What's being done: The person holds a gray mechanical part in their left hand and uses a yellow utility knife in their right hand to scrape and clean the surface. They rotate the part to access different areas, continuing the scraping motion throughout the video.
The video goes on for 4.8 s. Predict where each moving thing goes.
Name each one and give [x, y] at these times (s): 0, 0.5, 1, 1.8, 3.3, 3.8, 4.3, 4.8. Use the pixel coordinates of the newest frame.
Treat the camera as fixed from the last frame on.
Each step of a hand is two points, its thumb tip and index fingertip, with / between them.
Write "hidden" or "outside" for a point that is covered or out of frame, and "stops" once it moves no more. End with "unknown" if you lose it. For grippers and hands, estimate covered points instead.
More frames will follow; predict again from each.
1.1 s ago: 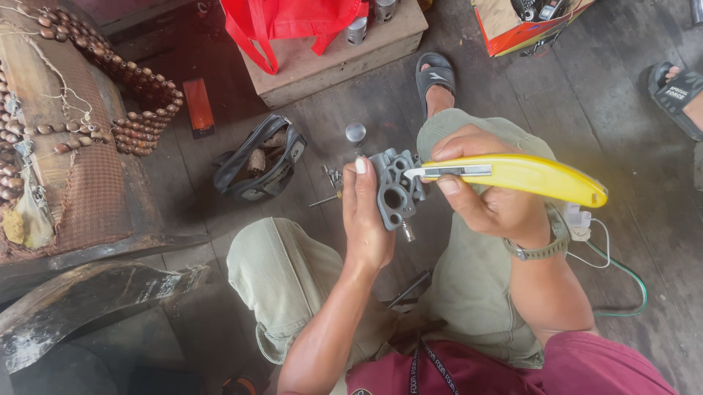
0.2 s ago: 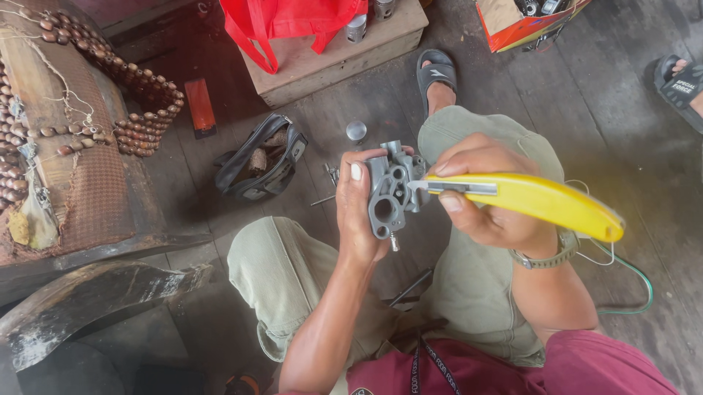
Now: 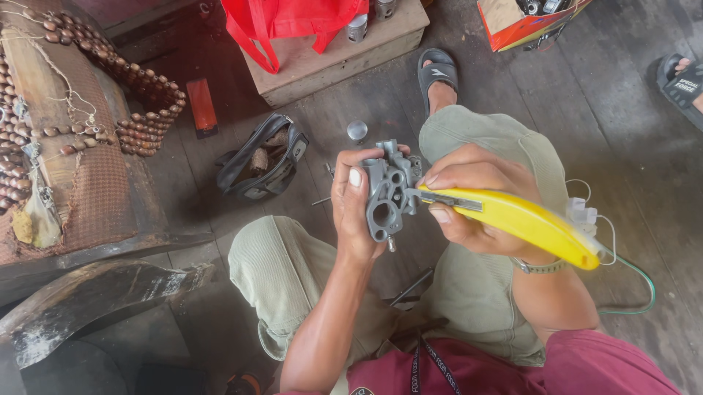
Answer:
gray metal carburetor body: [390, 191] [390, 194] [395, 193] [382, 192] [385, 182] [381, 180] stops
yellow utility knife: [512, 219] [498, 225] [493, 205] [531, 216] [487, 201] [471, 208] [447, 226] [438, 240]
left hand: [354, 172]/[379, 157] [378, 181]/[388, 160] [392, 177]/[394, 158] [343, 169]/[384, 152] [350, 159]/[381, 143] [364, 162]/[366, 145] [361, 166]/[356, 152] [367, 166]/[362, 153]
right hand: [433, 210]/[432, 185] [433, 209]/[426, 191] [432, 206]/[424, 189] [454, 217]/[449, 192] [412, 195]/[420, 165] [409, 195]/[414, 167] [400, 199]/[401, 177] [398, 201]/[398, 183]

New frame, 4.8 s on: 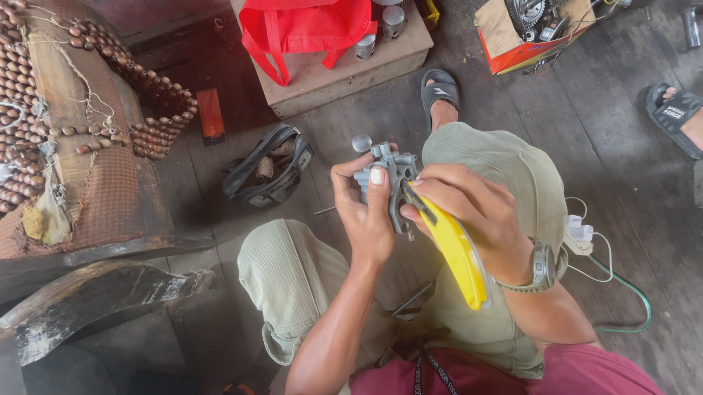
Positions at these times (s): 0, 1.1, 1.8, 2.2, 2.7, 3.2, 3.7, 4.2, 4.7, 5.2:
yellow utility knife: [450, 241] [474, 225] [456, 239] [484, 239] [454, 239] [449, 240] [452, 240] [478, 215] [521, 204] [525, 207]
left hand: [383, 171]/[376, 159] [367, 169]/[378, 156] [370, 168]/[378, 159] [360, 170]/[378, 159] [363, 173]/[371, 159] [356, 176]/[363, 163] [364, 179]/[360, 166] [358, 179]/[365, 165] [340, 180]/[373, 163] [340, 183]/[372, 158]
right hand: [411, 204]/[414, 186] [417, 208]/[425, 181] [412, 200]/[415, 184] [421, 210]/[427, 188] [409, 206]/[411, 189] [406, 208]/[402, 193] [399, 212]/[402, 193] [412, 202]/[415, 182] [459, 195]/[460, 175] [459, 204]/[464, 180]

